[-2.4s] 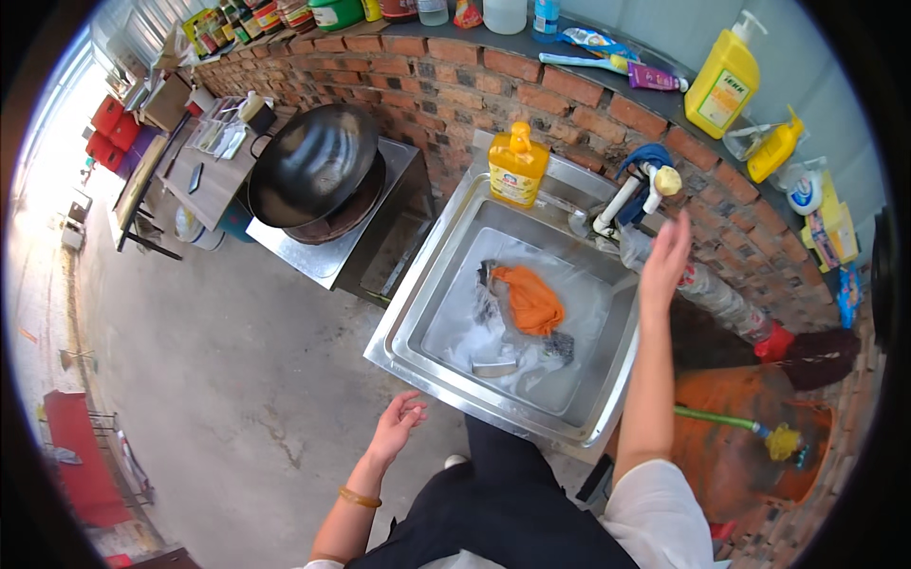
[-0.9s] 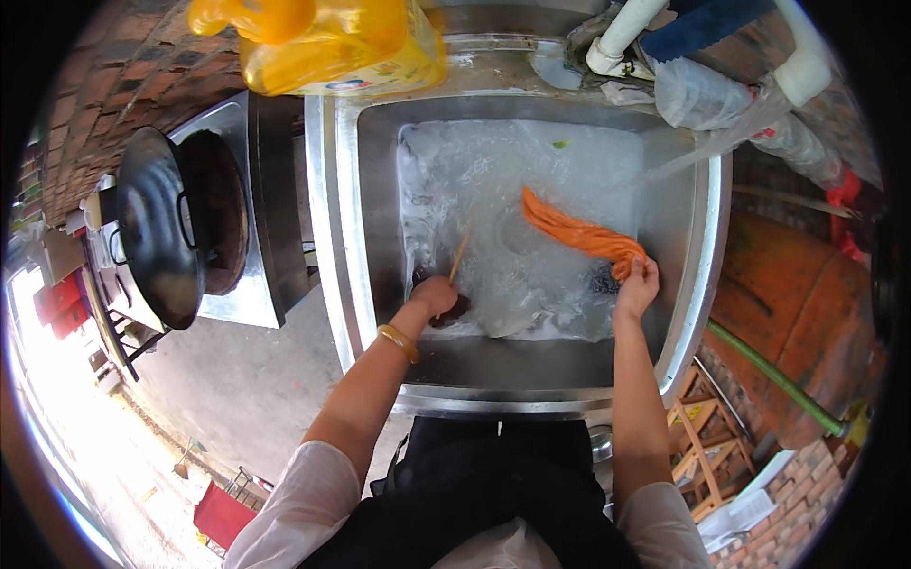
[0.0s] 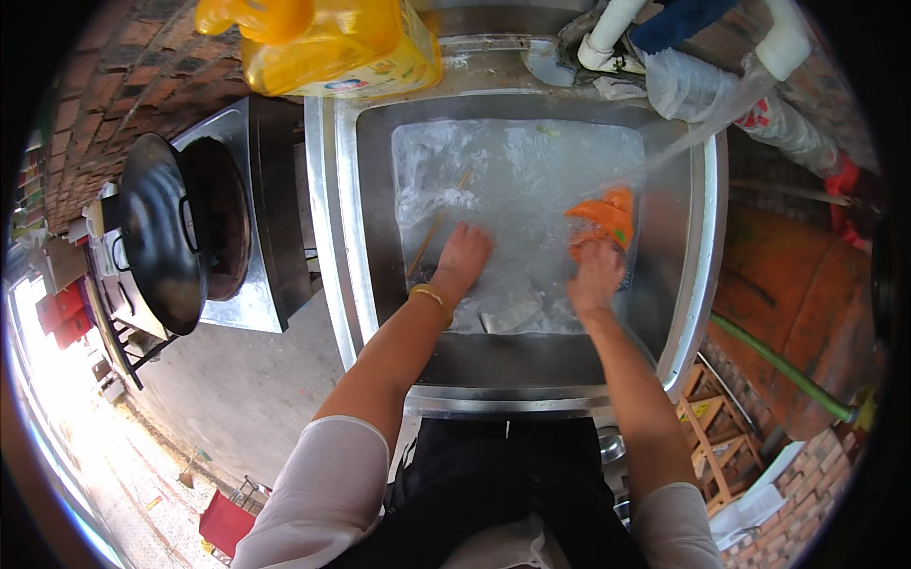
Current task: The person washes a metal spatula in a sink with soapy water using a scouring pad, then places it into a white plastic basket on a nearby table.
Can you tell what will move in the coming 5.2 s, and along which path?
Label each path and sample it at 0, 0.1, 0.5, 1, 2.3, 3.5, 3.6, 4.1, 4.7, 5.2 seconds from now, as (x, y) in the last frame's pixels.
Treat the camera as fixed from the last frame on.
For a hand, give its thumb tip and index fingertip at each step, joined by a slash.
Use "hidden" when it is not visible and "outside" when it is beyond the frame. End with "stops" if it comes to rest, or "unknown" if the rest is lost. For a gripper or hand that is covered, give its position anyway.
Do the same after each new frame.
metal spatula: (501, 302) (500, 282) (497, 223) (518, 197) (513, 251) (535, 251) (526, 253) (533, 254) (501, 292) (512, 269)
steel wool scouring pad: (612, 277) (611, 285) (605, 313) (629, 240) (525, 194) (585, 229) (553, 233) (538, 249) (512, 263) (538, 204)
left hand: (474, 251)/(483, 246) (476, 247)/(480, 246) (495, 233)/(499, 230) (496, 223)/(484, 211) (515, 267)/(495, 282) (528, 264)/(509, 294) (526, 265)/(510, 293) (527, 278)/(522, 279) (518, 283)/(518, 283) (517, 284)/(513, 300)
right hand: (577, 271)/(583, 247) (598, 288)/(605, 263) (601, 299)/(609, 285) (628, 233)/(627, 209) (526, 195)/(529, 185) (564, 232)/(567, 224) (545, 239)/(547, 228) (530, 252)/(530, 241) (510, 255)/(510, 243) (529, 203)/(536, 193)

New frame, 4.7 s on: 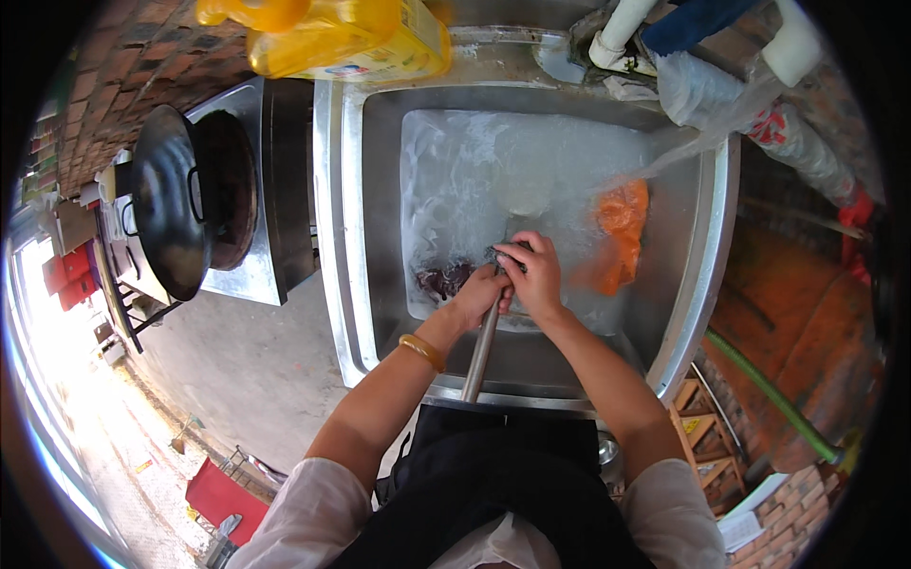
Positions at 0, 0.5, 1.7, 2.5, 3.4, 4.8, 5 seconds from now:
metal spatula: (497, 284) (511, 264) (508, 255) (513, 254) (521, 247) (409, 34) (542, 107)
steel wool scouring pad: (505, 256) (543, 203) (520, 248) (567, 223) (525, 215) (636, 260) (644, 260)
left hand: (516, 277)/(517, 278) (515, 278)/(510, 294) (514, 256)/(514, 274) (516, 262)/(515, 270) (529, 268)/(525, 269) (432, 32)/(421, 155) (545, 149)/(505, 209)
right hand: (511, 248)/(512, 237) (536, 198)/(544, 189) (530, 252)/(528, 240) (558, 227)/(563, 217) (525, 223)/(518, 210) (633, 241)/(646, 237) (641, 241)/(656, 234)

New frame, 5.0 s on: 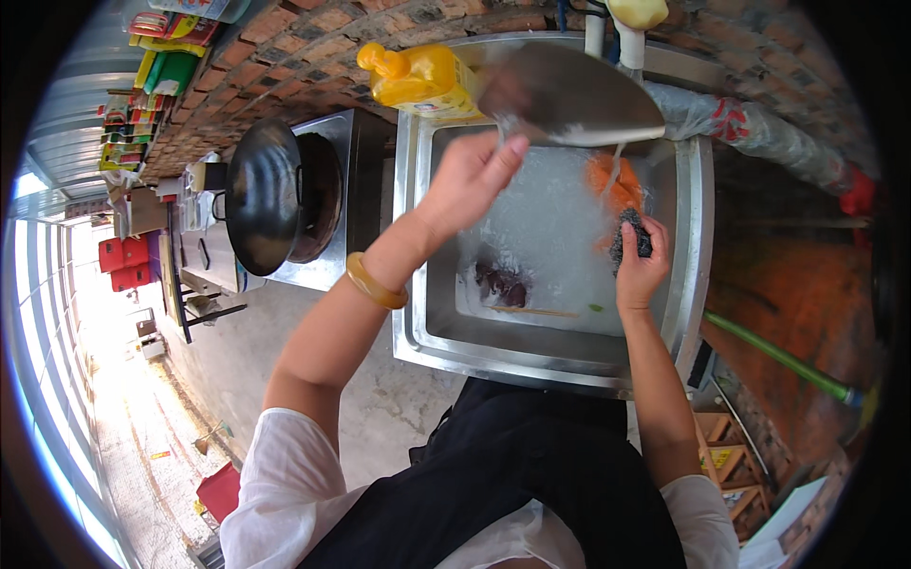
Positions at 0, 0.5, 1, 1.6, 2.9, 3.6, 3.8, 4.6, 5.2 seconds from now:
metal spatula: (520, 121) (550, 237) (550, 209) (544, 213) (542, 228) (541, 234) (553, 245) (558, 247) (515, 250)
steel wool scouring pad: (631, 240) (597, 189) (582, 191) (583, 218) (570, 224) (609, 223) (586, 197) (588, 235) (559, 233)
left hand: (521, 140)/(507, 178) (570, 238)/(570, 239) (566, 218)/(568, 208) (560, 221)/(559, 210) (554, 232)/(559, 220) (552, 237)/(548, 225) (571, 249)/(561, 239) (568, 254)/(561, 248) (527, 254)/(513, 250)
right hand: (626, 225)/(638, 219) (588, 179)/(597, 173) (570, 189)/(573, 179) (575, 214)/(579, 207) (563, 223)/(568, 217) (598, 209)/(605, 206) (577, 189)/(588, 182) (575, 235)/(575, 226) (550, 234)/(550, 227)

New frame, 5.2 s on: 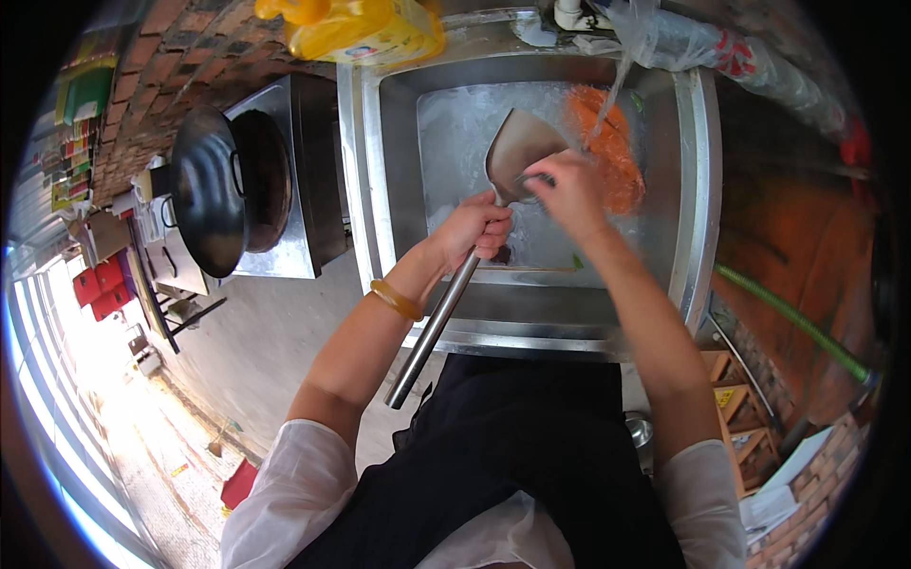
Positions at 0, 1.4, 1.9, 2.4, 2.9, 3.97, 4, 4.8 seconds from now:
metal spatula: (495, 206) (548, 159) (569, 156) (559, 148) (556, 148) (537, 138) (537, 144) (532, 156)
steel wool scouring pad: (545, 181) (562, 131) (592, 107) (613, 124) (634, 133) (585, 140) (594, 134) (596, 160)
left hand: (510, 209)/(493, 206) (554, 180)/(558, 165) (566, 167)/(564, 151) (566, 165)/(571, 162) (565, 143)/(582, 143) (544, 138)/(550, 135) (543, 141)/(549, 137) (533, 152)/(540, 147)
right hand: (534, 182)/(534, 175) (545, 132)/(551, 119) (574, 109)/(581, 97) (600, 115)/(606, 111) (618, 118)/(628, 111) (603, 119)/(609, 113) (591, 120)/(597, 113) (598, 138)/(606, 130)

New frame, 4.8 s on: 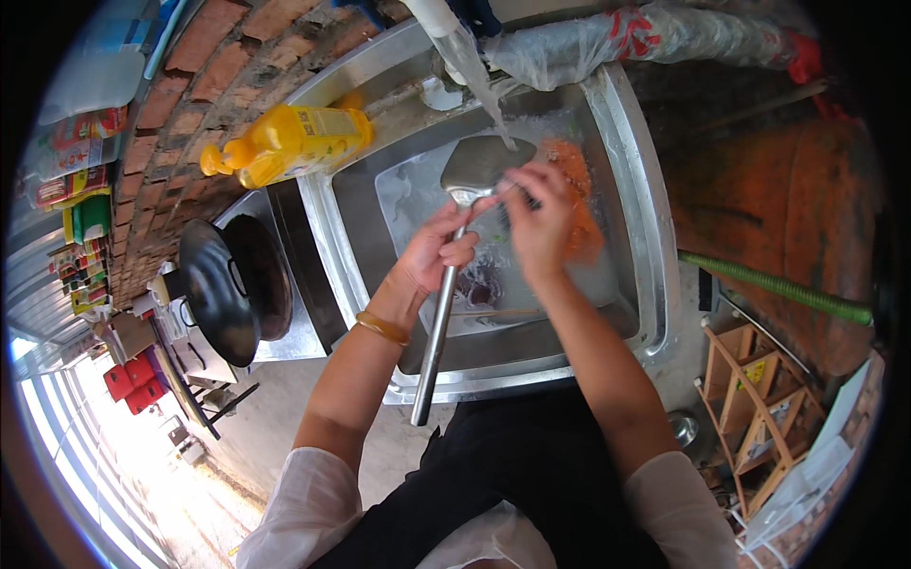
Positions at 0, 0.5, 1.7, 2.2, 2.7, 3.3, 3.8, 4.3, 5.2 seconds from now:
metal spatula: (464, 213) (458, 229) (461, 233) (467, 224) (445, 244) (442, 248) (462, 242) (486, 214) (513, 233)
steel wool scouring pad: (522, 198) (569, 176) (569, 195) (518, 237) (510, 259) (489, 218) (510, 194) (508, 211) (528, 178)
left hand: (463, 210)/(469, 203) (458, 228)/(468, 220) (459, 224)/(486, 211) (453, 196)/(476, 233) (432, 233)/(448, 267) (456, 241)/(454, 276) (500, 247)/(481, 267) (519, 235)/(516, 239) (523, 250)/(509, 247)
right hand: (518, 176)/(524, 166) (566, 162)/(566, 149) (561, 169)/(562, 159) (536, 191)/(525, 186) (513, 218)/(507, 222) (497, 199)/(496, 189) (517, 198)/(523, 182) (519, 200)/(522, 191) (520, 175)/(517, 161)

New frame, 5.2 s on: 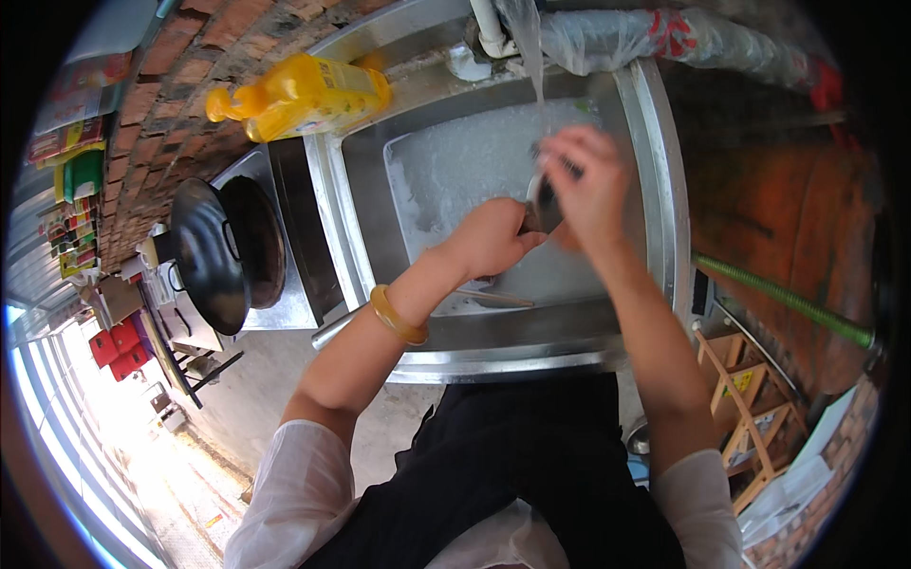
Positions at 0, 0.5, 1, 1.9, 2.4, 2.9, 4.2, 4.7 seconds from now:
metal spatula: (530, 218) (513, 228) (508, 191) (504, 181) (515, 144) (514, 156) (545, 177) (567, 162)
steel wool scouring pad: (555, 162) (601, 160) (538, 195) (535, 161) (552, 133) (552, 156) (592, 213) (586, 209)
left hand: (539, 235)/(524, 231) (533, 241)/(505, 251) (507, 161)/(491, 224) (497, 118)/(507, 191) (528, 47)/(563, 120) (528, 87)/(548, 132) (526, 100)/(522, 127) (555, 170)/(563, 144)
right hand: (546, 158)/(546, 143) (591, 133)/(596, 124) (527, 192)/(528, 177) (533, 152)/(534, 138) (546, 125)/(545, 110) (550, 137)/(552, 127) (605, 156)/(602, 165) (608, 145)/(594, 161)

